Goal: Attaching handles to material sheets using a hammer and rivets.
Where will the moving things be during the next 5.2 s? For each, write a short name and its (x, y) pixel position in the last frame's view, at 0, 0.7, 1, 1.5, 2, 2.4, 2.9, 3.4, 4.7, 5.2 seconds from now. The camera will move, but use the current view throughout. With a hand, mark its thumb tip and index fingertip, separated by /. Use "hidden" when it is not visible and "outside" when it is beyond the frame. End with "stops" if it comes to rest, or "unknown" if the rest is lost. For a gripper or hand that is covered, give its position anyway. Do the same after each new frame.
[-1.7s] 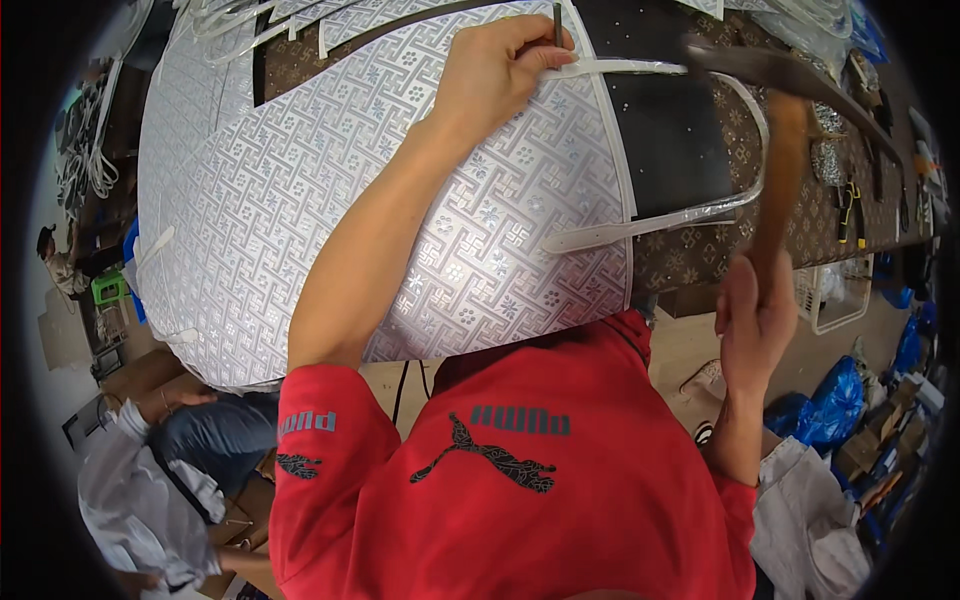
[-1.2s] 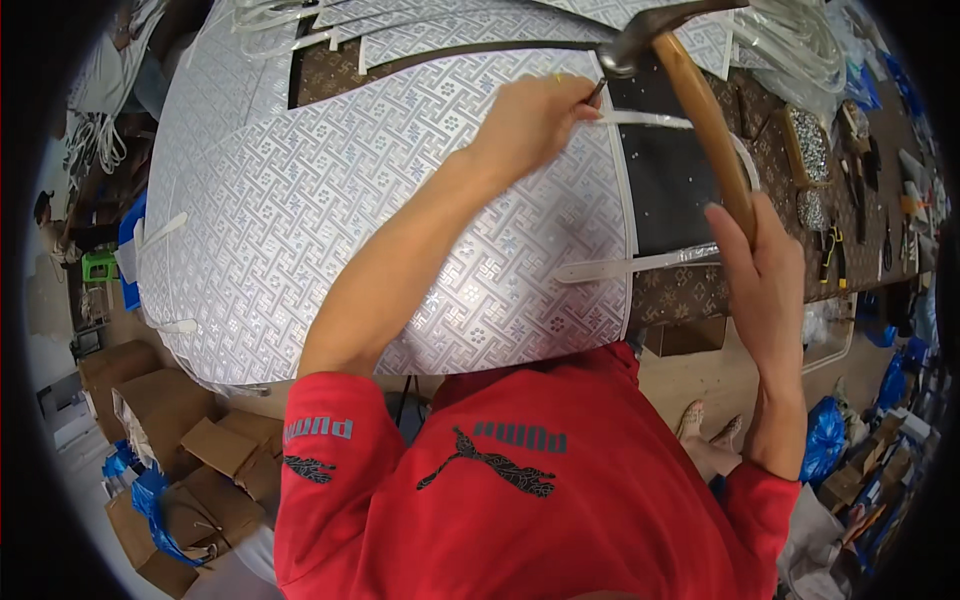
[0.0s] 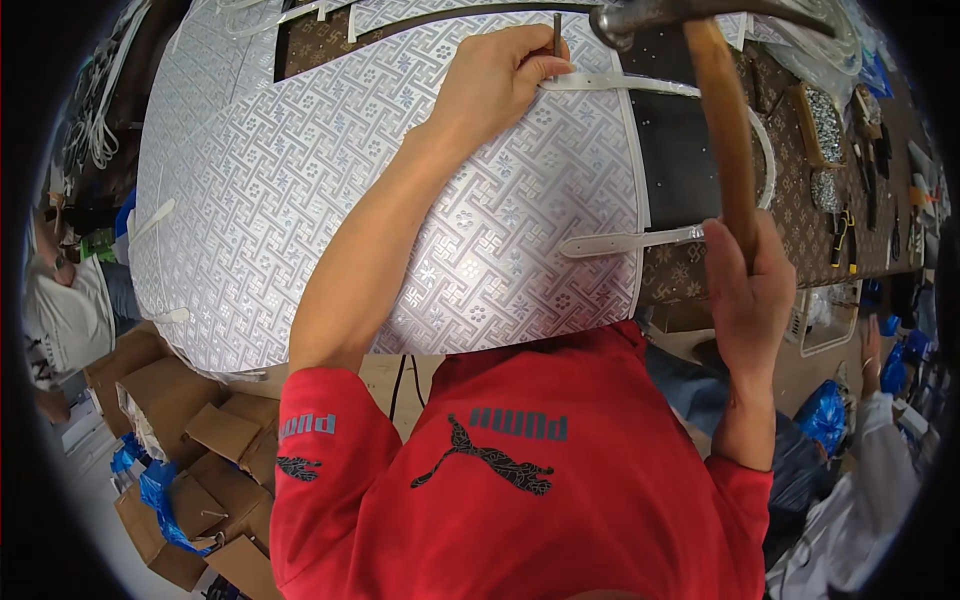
wooden-handled hammer: (726, 112) (737, 257) (681, 194) (711, 200) (739, 236) (706, 268) (785, 285) (778, 286) (757, 275) (758, 286)
thin metal punch: (557, 42) (523, 10) outside (571, 147) (594, 173) (597, 192) (621, 148) (627, 167) hidden hidden
silver patterned sheet with handles: (398, 187) (388, 182) (413, 178) (388, 194) (388, 194) (388, 194) (388, 194) (388, 194) (386, 182) (61, 318)
left hand: (563, 64)/(557, 62) (539, 35)/(528, 33) (514, 7)/(511, 11) (574, 173)/(579, 170) (586, 190)/(592, 184) (592, 208)/(590, 199) (620, 176)/(617, 173) (624, 191)/(620, 183) (201, 333)/(201, 342) unknown
right hand: (718, 225)/(722, 241) (674, 316)/(682, 308) (636, 287)/(651, 273) (668, 275)/(678, 281) (705, 319)/(698, 320) (742, 366)/(740, 368) (741, 364)/(729, 373) (739, 365)/(727, 372) (758, 257)/(771, 260) unknown

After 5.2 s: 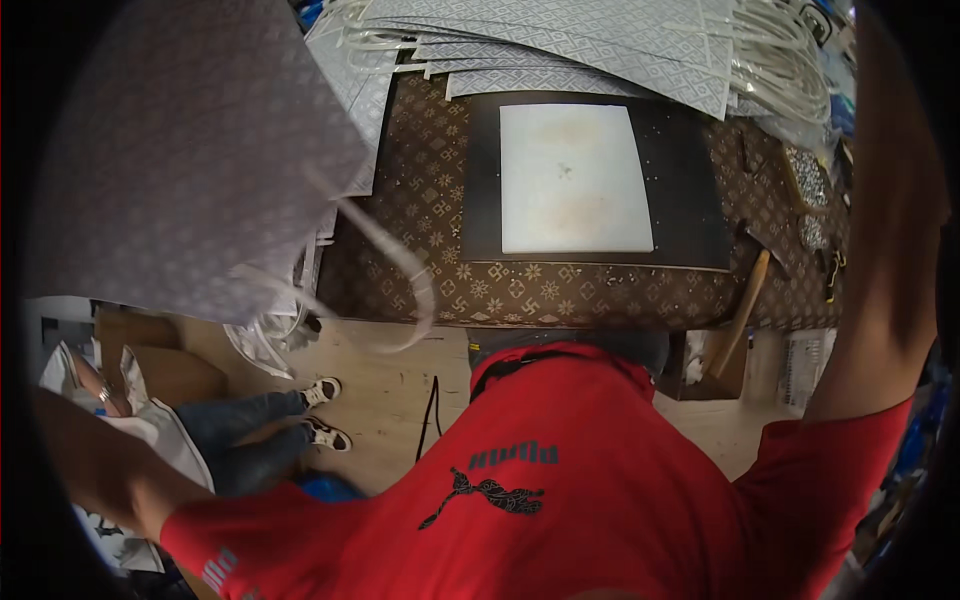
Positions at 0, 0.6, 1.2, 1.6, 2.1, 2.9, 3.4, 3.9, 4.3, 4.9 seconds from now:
wooden-handled hammer: (747, 300) (747, 300) (747, 300) (747, 300) (747, 300) (770, 298) (806, 255) (727, 96) (719, 109) (752, 165)
thin metal punch: hidden hidden (390, 65) hidden hidden (584, 90) (587, 98) (594, 98) (591, 105) (611, 98)
silver patterned sheet with handles: (173, 157) (526, 96) (478, 177) (475, 184) (427, 197) (439, 203) stops
right hand: (776, 34)/outside (580, 149)/(569, 132) (653, 255)/(651, 255) (659, 256)/(656, 241) (618, 271)/(622, 269) (750, 326)/(742, 347) (775, 297)/(760, 307) (714, 159)/(719, 180) (718, 175)/(722, 199) (737, 229)/(733, 244)

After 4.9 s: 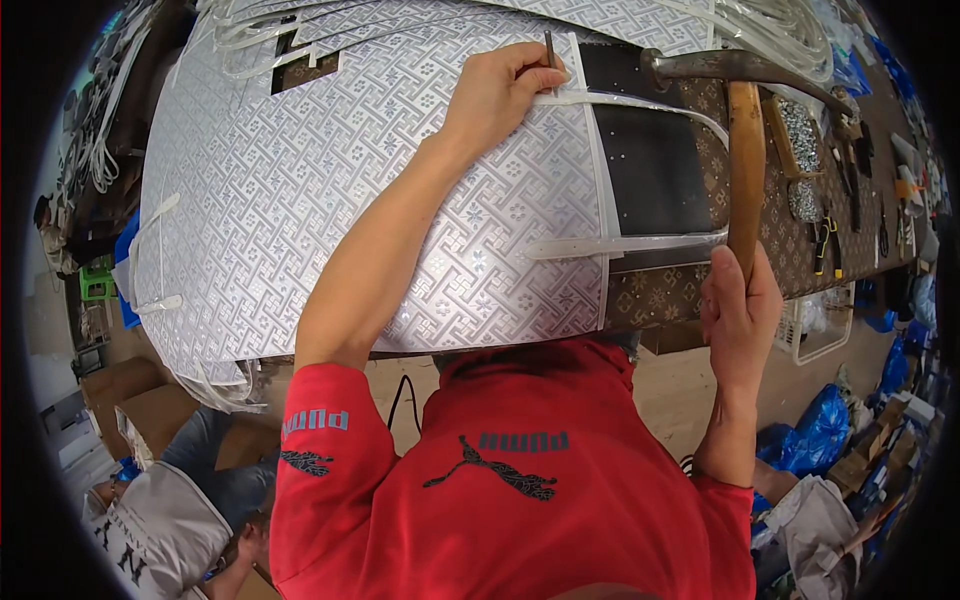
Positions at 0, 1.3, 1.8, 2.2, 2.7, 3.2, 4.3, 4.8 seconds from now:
wooden-handled hammer: (747, 162) (706, 260) (740, 277) (775, 297) (795, 303) (742, 326) (770, 304) (745, 310)
thin metal punch: (550, 60) (527, 163) (538, 210) (544, 220) (504, 159) (582, 201) hidden (231, 248)
silver patterned sheet with handles: (375, 195) (375, 195) (375, 195) (375, 195) (346, 212) (360, 226) stops
left hand: (559, 77)/(555, 78) (535, 173)/(534, 170) (538, 230)/(540, 225) (539, 235)/(541, 228) (531, 206)/(516, 203) (577, 223)/(572, 222) (570, 208)/(558, 205) (257, 265)/(256, 245)
right hand: (721, 245)/(714, 257) (688, 328)/(682, 339) unknown

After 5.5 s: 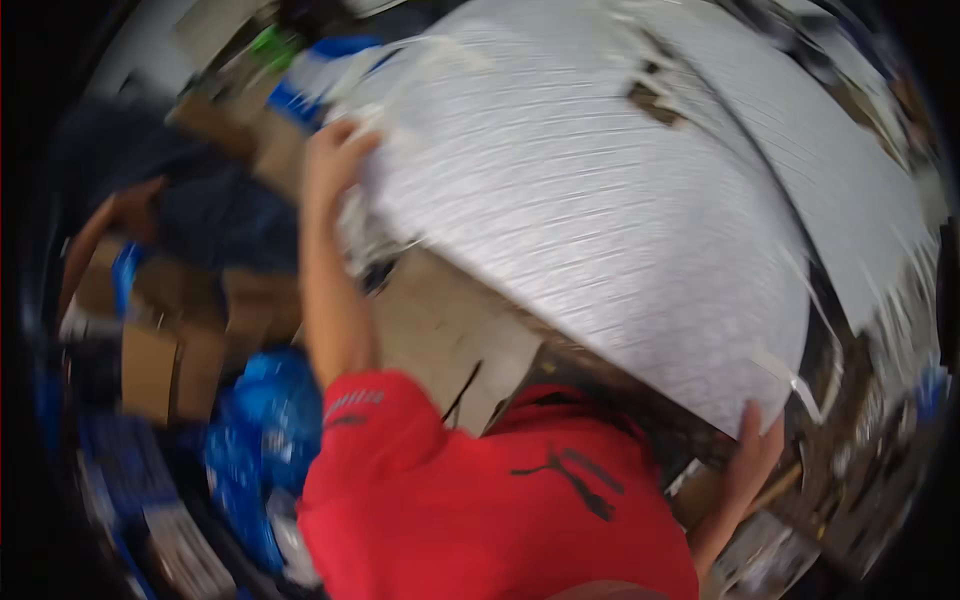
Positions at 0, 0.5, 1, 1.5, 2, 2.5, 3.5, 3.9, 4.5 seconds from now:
wooden-handled hammer: (777, 486) (777, 486) (777, 486) (777, 486) (777, 486) (777, 486) (777, 486) (764, 483) (825, 452)
thin metal punch: hidden hidden (367, 127) hidden hidden hidden (726, 192) (749, 202) (751, 219)
silver patterned sheet with handles: (600, 225) (780, 87) (770, 124) stops
silver patterned sheet with handles: hidden (476, 101) (480, 84) (452, 96) (470, 95) (524, 93) (603, 256) stops
left hand: (366, 142)/(358, 142) outside (391, 144)/(374, 156) (344, 170)/(330, 185) unknown
right hand: (761, 403)/(758, 390) (913, 302)/(911, 286) (837, 414)/(833, 411) (819, 410)/(815, 406) (753, 321)/(748, 319) (786, 166)/(760, 145) (774, 427)/(768, 443) (764, 487)/(753, 483) (782, 472)/(785, 465)

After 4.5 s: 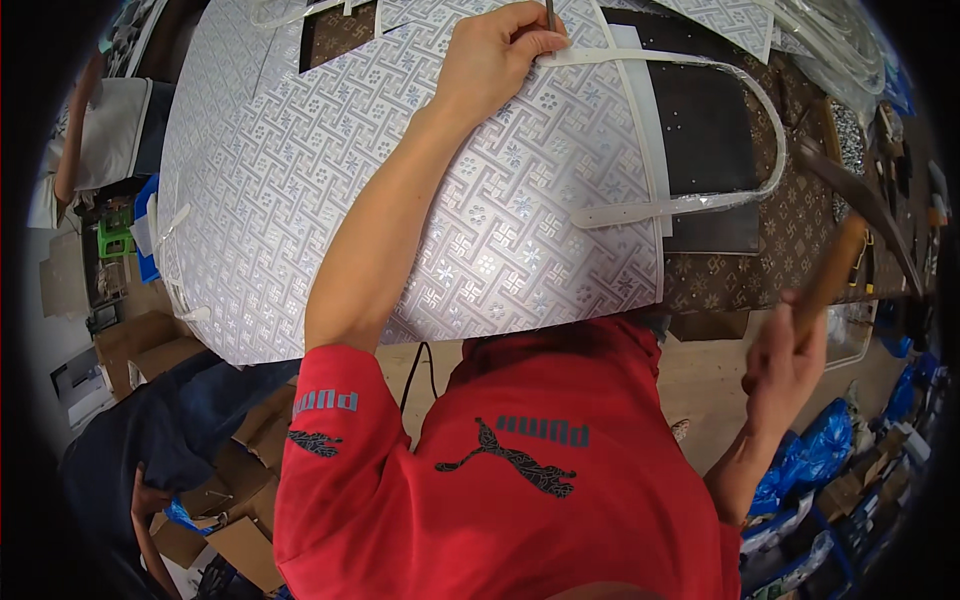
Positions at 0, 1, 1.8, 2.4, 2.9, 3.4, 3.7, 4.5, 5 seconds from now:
wooden-handled hammer: (833, 270) (839, 112) (768, 92) (821, 94) (689, 229) (743, 218) (762, 229) (719, 201) (822, 270)
thin metal punch: (550, 21) outside (592, 29) (550, 78) (504, 137) (571, 128) (578, 133) (604, 141) (554, 77)
left hand: (560, 40)/(562, 38) (572, 15)/(567, 20) (594, 33)/(584, 35) (575, 15)/(567, 25) (536, 152)/(535, 148) (581, 149)/(582, 147) (587, 154)/(587, 149) (594, 158)/(588, 154) (571, 107)/(571, 114)
right hand: (785, 306)/(786, 292) (800, 188)/(790, 188) (748, 162)/(745, 170) (771, 196)/(770, 213) (656, 288)/(673, 291) (701, 266)/(713, 274) (721, 282)/(719, 289) (720, 273)/(732, 276) (775, 323)/(767, 325)

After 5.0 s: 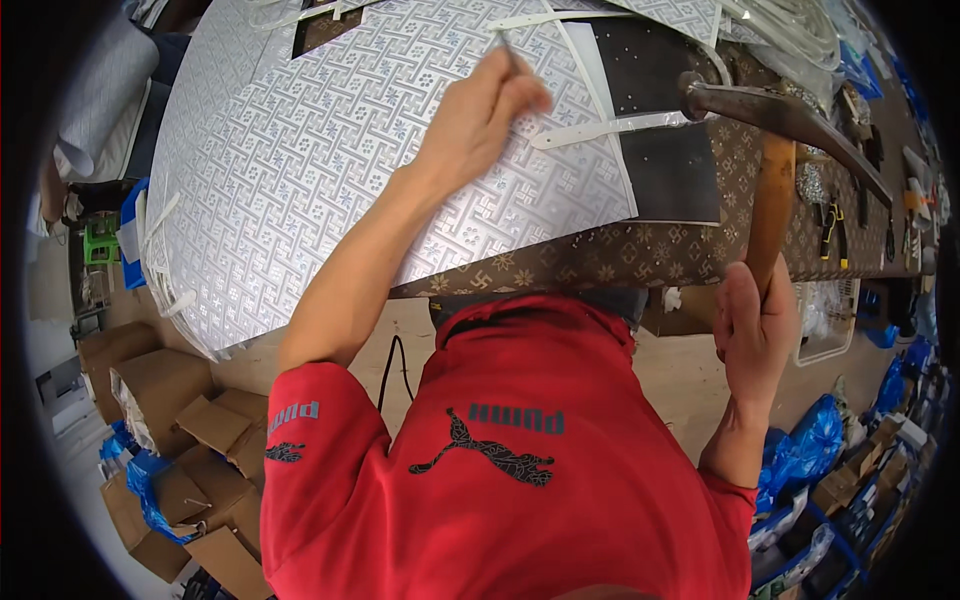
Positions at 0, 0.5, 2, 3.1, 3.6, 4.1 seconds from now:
wooden-handled hammer: (774, 195) (737, 185) (755, 215) (740, 310) stops
thin metal punch: (513, 58) (576, 93) (522, 63) hidden hidden hidden
silver patterned sheet with handles: (375, 165) (375, 165) (347, 172) (374, 156) outside (351, 154)
left hand: (528, 84)/(529, 91) (575, 110)/(576, 110) (543, 67)/(535, 82) (541, 117)/(570, 86) unknown
right hand: (740, 260)/(732, 264) (705, 257)/(707, 273) (728, 261)/(724, 289) (733, 297)/(735, 298) (636, 227)/(664, 174) (684, 49)/(701, 62)

